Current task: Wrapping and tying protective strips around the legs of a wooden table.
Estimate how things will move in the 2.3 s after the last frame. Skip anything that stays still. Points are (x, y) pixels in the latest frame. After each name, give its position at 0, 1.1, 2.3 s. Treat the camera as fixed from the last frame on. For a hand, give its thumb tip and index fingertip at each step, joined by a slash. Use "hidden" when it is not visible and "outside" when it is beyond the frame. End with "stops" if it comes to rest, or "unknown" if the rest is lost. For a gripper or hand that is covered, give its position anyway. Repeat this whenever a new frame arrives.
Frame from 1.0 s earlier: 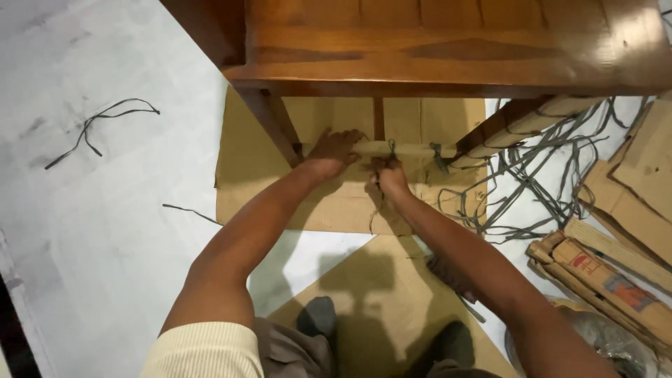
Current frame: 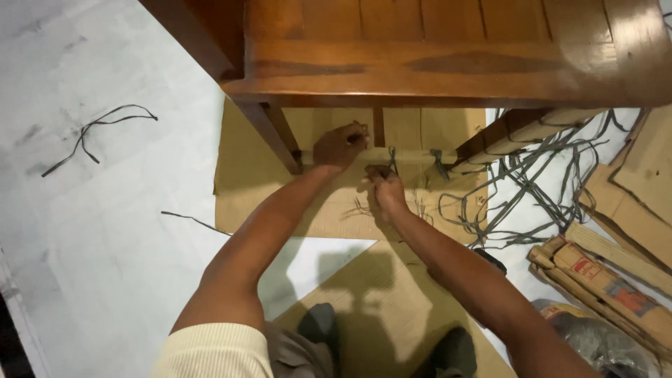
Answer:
thin dark tying string: (370, 176) (371, 162) (375, 126)
left hand: (364, 139)/(366, 134) (364, 139)/(369, 132) (373, 158)/(377, 150)
right hand: (373, 172)/(367, 171) (378, 171)/(374, 174) (380, 115)/(375, 119)

